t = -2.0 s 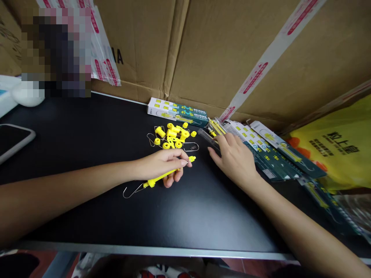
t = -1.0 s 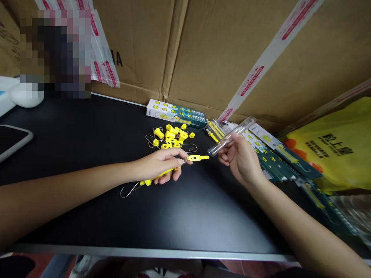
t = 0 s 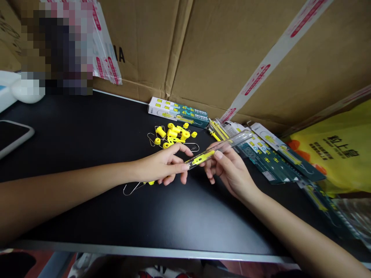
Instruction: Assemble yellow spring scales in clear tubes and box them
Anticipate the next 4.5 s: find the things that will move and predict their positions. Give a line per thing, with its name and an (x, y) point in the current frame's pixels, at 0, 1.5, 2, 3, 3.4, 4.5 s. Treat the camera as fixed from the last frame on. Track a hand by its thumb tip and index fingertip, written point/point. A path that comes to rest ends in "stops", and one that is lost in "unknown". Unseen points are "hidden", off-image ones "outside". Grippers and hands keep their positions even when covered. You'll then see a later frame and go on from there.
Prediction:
yellow spring scale core with hook: (184, 166) (195, 171) (231, 148) (233, 147) (232, 150) (242, 160)
clear plastic tube: (219, 149) (231, 156) (284, 136) (274, 133) (262, 139) (243, 159)
left hand: (191, 167)/(191, 159) (188, 168)/(196, 151) (187, 151)/(192, 166) (193, 163)/(189, 171) (193, 162)/(189, 171) (196, 166)/(185, 176)
right hand: (214, 152)/(212, 150) (206, 169)/(201, 163) (246, 148)/(241, 139) (237, 145)/(235, 142) (221, 155)/(219, 149) (205, 171)/(205, 162)

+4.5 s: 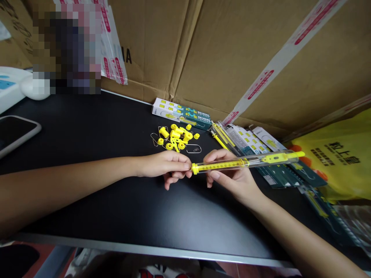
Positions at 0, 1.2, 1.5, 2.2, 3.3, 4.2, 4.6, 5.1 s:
yellow spring scale core with hook: (245, 162) (243, 160) (243, 162) (240, 170) (225, 172) (199, 132) (196, 136) (192, 134)
clear plastic tube: (246, 161) (243, 160) (243, 162) (240, 170) (225, 172) (199, 132) (196, 136) (192, 134)
left hand: (199, 167)/(188, 176) (193, 175)/(190, 183) (191, 177)/(187, 185) (187, 182)/(180, 186) (194, 170)/(191, 170) (174, 129)/(166, 140) (173, 130)/(165, 140) (169, 127)/(162, 137)
right hand: (208, 172)/(208, 163) (208, 172)/(207, 164) (210, 173)/(208, 166) (204, 180)/(205, 174) (201, 175)/(199, 165) (198, 152)/(194, 148) (217, 145)/(222, 145) (224, 145)/(231, 143)

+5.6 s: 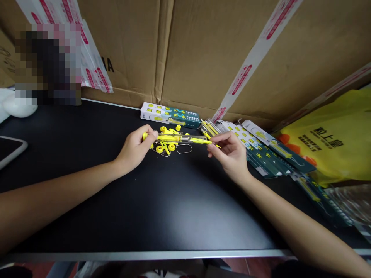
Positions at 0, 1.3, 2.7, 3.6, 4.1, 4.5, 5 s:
yellow spring scale core with hook: (180, 139) (176, 139) (173, 126) (171, 133) (177, 138) stops
clear plastic tube: (180, 139) (176, 139) (173, 126) (171, 133) (176, 139) stops
yellow tube end plug: hidden hidden hidden (220, 136) (216, 140) (217, 142) (215, 143)
left hand: (156, 133)/(151, 142) (154, 134)/(149, 142) (149, 126)/(142, 136) (150, 129)/(145, 140) (153, 134)/(148, 144) stops
right hand: (208, 146)/(214, 142) (206, 143)/(206, 146) (195, 139)/(193, 138) (223, 139)/(227, 138) (219, 143)/(222, 142) (219, 143)/(223, 142) (215, 146)/(220, 143)

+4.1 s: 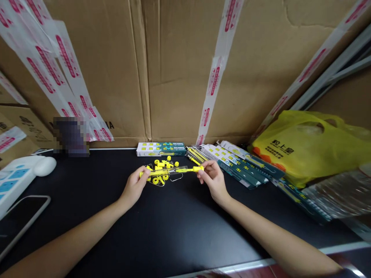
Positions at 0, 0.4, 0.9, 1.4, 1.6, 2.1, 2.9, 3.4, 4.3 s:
yellow tube end plug: (198, 168) (199, 170) (197, 171) (195, 174) (196, 173) (194, 174) (192, 176) (191, 177) (193, 175)
right hand: (199, 170)/(203, 169) (200, 171)/(204, 169) (197, 174)/(201, 170) (195, 177)/(197, 172) (195, 177)/(197, 171) (197, 175)/(196, 166) (193, 181)/(192, 174) (192, 182)/(191, 175) (194, 179)/(193, 170)

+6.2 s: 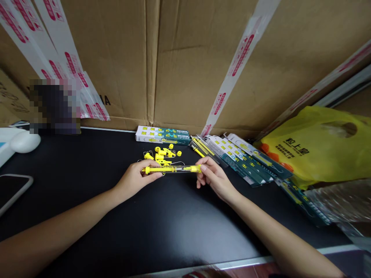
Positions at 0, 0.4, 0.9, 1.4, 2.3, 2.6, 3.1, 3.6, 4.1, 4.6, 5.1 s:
yellow spring scale core with hook: (172, 169) (173, 170) (173, 170) (171, 172) (170, 172) (170, 170) (169, 170) (169, 171) (165, 158) stops
clear plastic tube: (172, 169) (173, 170) (173, 170) (171, 172) (170, 172) (170, 170) (169, 170) (169, 171) (165, 158) stops
yellow tube end plug: (197, 168) (198, 170) (198, 172) (196, 174) (195, 176) (195, 173) (193, 172) (192, 173) (191, 155) (189, 151) (189, 151)
left hand: (161, 173)/(159, 168) (161, 174)/(160, 169) (161, 174)/(162, 168) (159, 173)/(159, 170) (160, 173)/(154, 169) (159, 171)/(154, 167) (159, 170)/(153, 167) (161, 174)/(157, 168) (154, 161)/(151, 159) stops
right hand: (200, 166)/(198, 166) (200, 165)/(201, 170) (199, 164)/(200, 170) (197, 167)/(196, 171) (198, 167)/(193, 172) (199, 166)/(192, 171) (195, 173)/(196, 172) (194, 173)/(196, 173) (192, 161)/(192, 161) (172, 155)/(170, 155) (172, 156)/(172, 155)

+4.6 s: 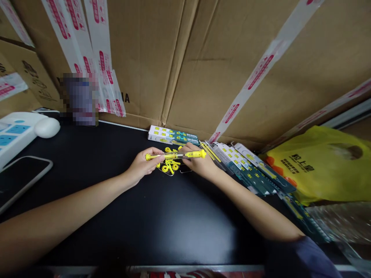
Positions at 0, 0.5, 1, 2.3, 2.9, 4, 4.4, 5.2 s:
yellow spring scale core with hook: (176, 156) (175, 156) (177, 162) (179, 168) stops
clear plastic tube: (176, 156) (175, 156) (177, 162) (179, 168) stops
yellow tube end plug: (202, 154) (201, 154) (202, 165) (203, 172) (203, 174) stops
small yellow screw cap: hidden hidden (213, 169) (209, 173) (208, 176) stops
left hand: (166, 156)/(163, 156) (166, 157)/(163, 157) (169, 164)/(165, 161) (169, 168)/(167, 164) stops
right hand: (182, 156)/(179, 156) (181, 157)/(181, 156) (213, 172)/(215, 169) (208, 174)/(209, 174) (209, 172)/(207, 179) (211, 172)/(206, 184) (210, 173)/(207, 183) (209, 174)/(206, 182)

